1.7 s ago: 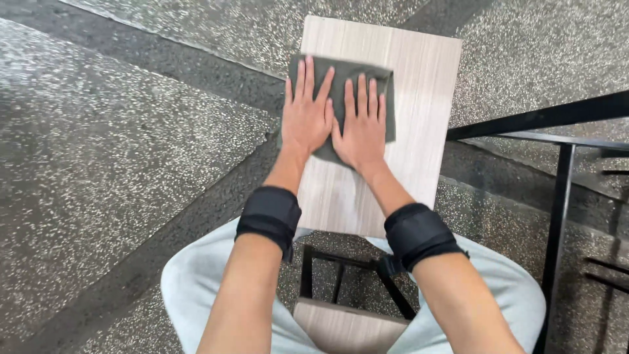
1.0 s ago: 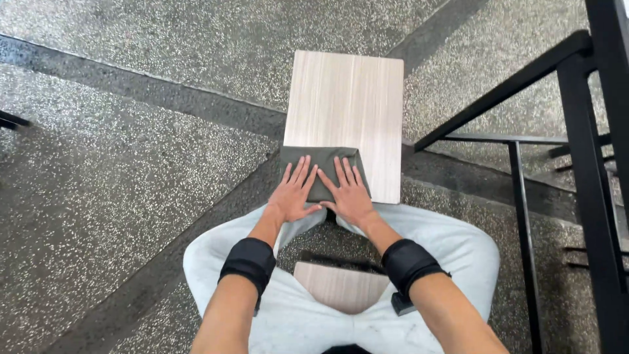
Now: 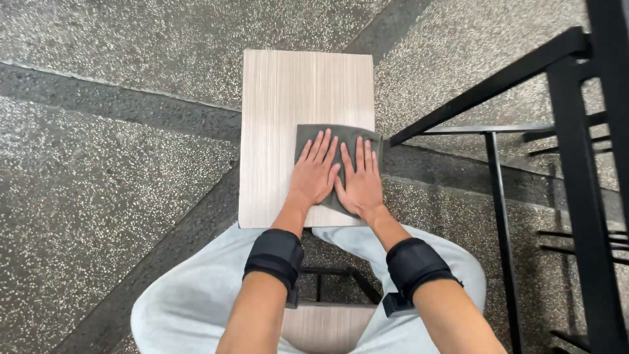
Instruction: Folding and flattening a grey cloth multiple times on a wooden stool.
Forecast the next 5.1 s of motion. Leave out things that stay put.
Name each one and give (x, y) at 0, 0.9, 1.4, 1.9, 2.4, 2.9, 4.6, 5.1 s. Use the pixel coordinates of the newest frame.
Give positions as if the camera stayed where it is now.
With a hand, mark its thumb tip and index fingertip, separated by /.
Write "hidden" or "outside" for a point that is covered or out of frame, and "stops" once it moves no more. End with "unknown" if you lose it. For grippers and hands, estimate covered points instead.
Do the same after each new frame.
folded grey-green cloth: (339, 167) (336, 67) (338, 91) (336, 197) (330, 204) (315, 135) (295, 57) (303, 113)
left hand: (337, 164)/(335, 137) (336, 57)/(332, 40) (338, 94)/(335, 65) (337, 198)/(334, 171) (322, 203)/(317, 176) (306, 132)/(302, 105) unknown
right hand: (335, 174)/(344, 142) (335, 68)/(339, 39) (338, 103)/(343, 69) (337, 207)/(342, 175) (325, 215)/(328, 183) (310, 145)/(312, 111) (291, 53)/(296, 41) (299, 128)/(305, 94)

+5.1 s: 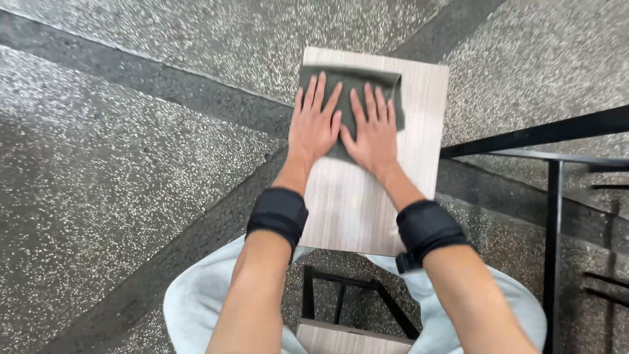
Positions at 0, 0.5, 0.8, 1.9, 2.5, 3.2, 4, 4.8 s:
folded grey-green cloth: (349, 112) (337, 214) (336, 206) (339, 74) (342, 91) (381, 223) (395, 111) (399, 85)
left hand: (339, 114)/(339, 84) (327, 214)/(326, 186) (325, 211)/(325, 180) (332, 77)/(331, 46) (334, 95)/(334, 62) (372, 226)/(377, 194) (390, 110)/(395, 79) (394, 86)/(399, 53)
right hand: (342, 129)/(354, 92) (331, 225)/(341, 192) (328, 224)/(337, 185) (335, 88)/(341, 53) (336, 107)/(347, 69) (375, 239)/(388, 205) (392, 124)/(405, 86) (396, 101)/(411, 65)

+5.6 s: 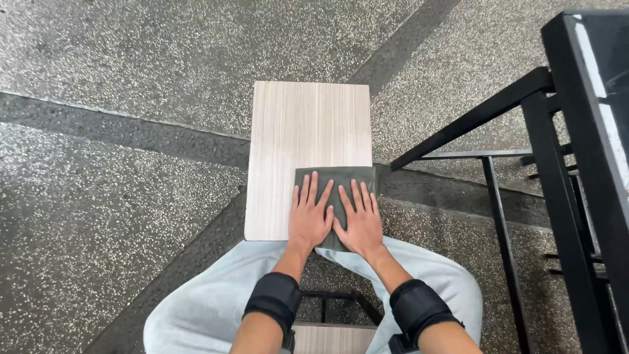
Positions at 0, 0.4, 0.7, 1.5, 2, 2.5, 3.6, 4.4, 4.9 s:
folded grey-green cloth: (335, 207) (334, 165) (333, 113) (335, 108) (330, 204) (322, 170) (321, 102) (308, 185) (293, 111)
left hand: (331, 205)/(330, 178) (331, 164)/(330, 137) (329, 114)/(328, 87) (331, 108)/(329, 83) (323, 204)/(322, 178) (314, 171)/(313, 145) (315, 104)/(312, 78) (301, 188)/(300, 163) (287, 113)/(283, 88)
right hand: (335, 218)/(342, 187) (333, 173)/(339, 142) (333, 123)/(337, 92) (334, 118)/(340, 90) (328, 213)/(335, 183) (318, 180)/(323, 149) (317, 112)/(323, 82) (305, 198)/(311, 166) (290, 121)/(293, 92)

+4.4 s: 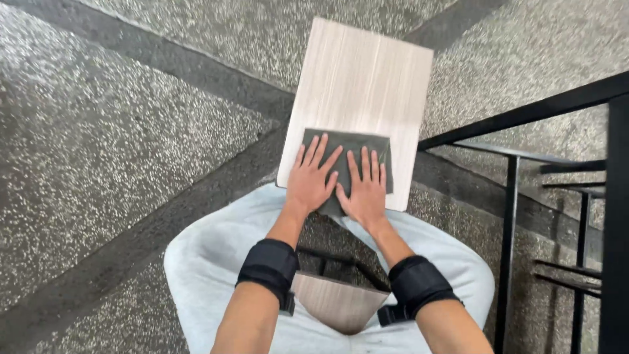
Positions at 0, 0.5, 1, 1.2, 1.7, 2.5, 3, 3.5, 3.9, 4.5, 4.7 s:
folded grey-green cloth: (345, 172) (338, 75) (340, 45) (342, 49) (338, 174) (332, 107) (337, 53) (345, 89) (360, 222) (389, 276) (389, 276)
left hand: (338, 175)/(342, 148) (334, 88)/(336, 58) (339, 42)/(331, 37) (335, 58)/(335, 35) (323, 173)/(326, 145) (325, 116)/(326, 88) (333, 53)/(333, 33) (336, 97)/(340, 67) (343, 202)/(347, 176) (214, 239)/(211, 217) (173, 296)/(173, 279)
right hand: (338, 186)/(351, 153) (335, 97)/(345, 65) (342, 53)/(352, 29) (337, 68)/(350, 37) (325, 183)/(338, 150) (327, 125)/(335, 93) (337, 63)/(345, 34) (338, 109)/(351, 77) (344, 214)/(358, 186) (470, 239)/(474, 217) (483, 267)/(486, 248)

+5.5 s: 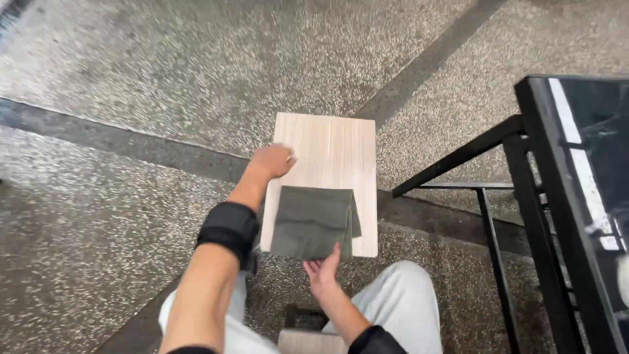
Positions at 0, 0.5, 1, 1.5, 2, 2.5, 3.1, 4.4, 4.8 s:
folded grey-green cloth: (314, 222) (309, 169) (361, 172) (379, 221) (349, 188) (342, 134) (327, 116) (335, 135) (325, 207)
light wooden-top stool: (322, 182) (317, 177) (317, 199) (331, 236) (317, 208) stops
left hand: (295, 159)/(290, 152) (318, 103)/(305, 111) (249, 160)/(241, 185) (251, 221)/(254, 246) (339, 210)/(333, 190) (344, 198)/(334, 176) (342, 166)/(332, 148) (342, 171)/(332, 154) (335, 220)/(327, 199)
right hand: (338, 244)/(322, 253) (347, 241)/(330, 259) (399, 185)/(379, 195) (396, 197)/(399, 211) (364, 216)/(373, 193) (346, 201)/(352, 180) (343, 169)/(346, 150) (343, 174)/(348, 156) (338, 225)/(344, 201)

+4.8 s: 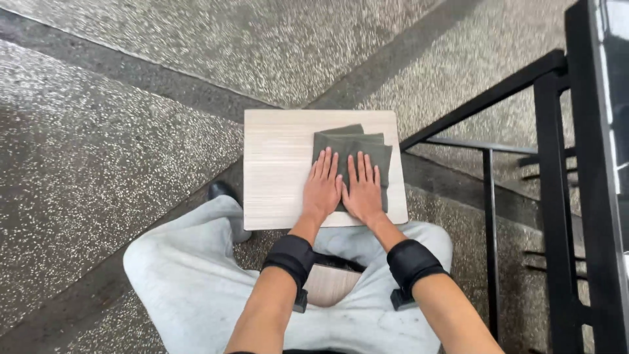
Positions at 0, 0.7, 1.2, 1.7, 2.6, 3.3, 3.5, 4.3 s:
folded grey-green cloth: (350, 169) (350, 172) (352, 170) (343, 173) (338, 103) (324, 180) (317, 167) (304, 98)
left hand: (341, 175)/(334, 151) (336, 185)/(330, 160) (336, 187)/(329, 162) (335, 184)/(326, 160) (331, 100)/(323, 75) (318, 191)/(306, 166) (313, 167)/(300, 143) (301, 95)/(290, 73)
right hand: (342, 180)/(352, 156) (339, 181)/(352, 157) (338, 183)/(351, 158) (337, 187)/(345, 162) (332, 103)/(336, 80) (316, 198)/(320, 170) (311, 171)/(312, 146) (299, 99)/(302, 76)

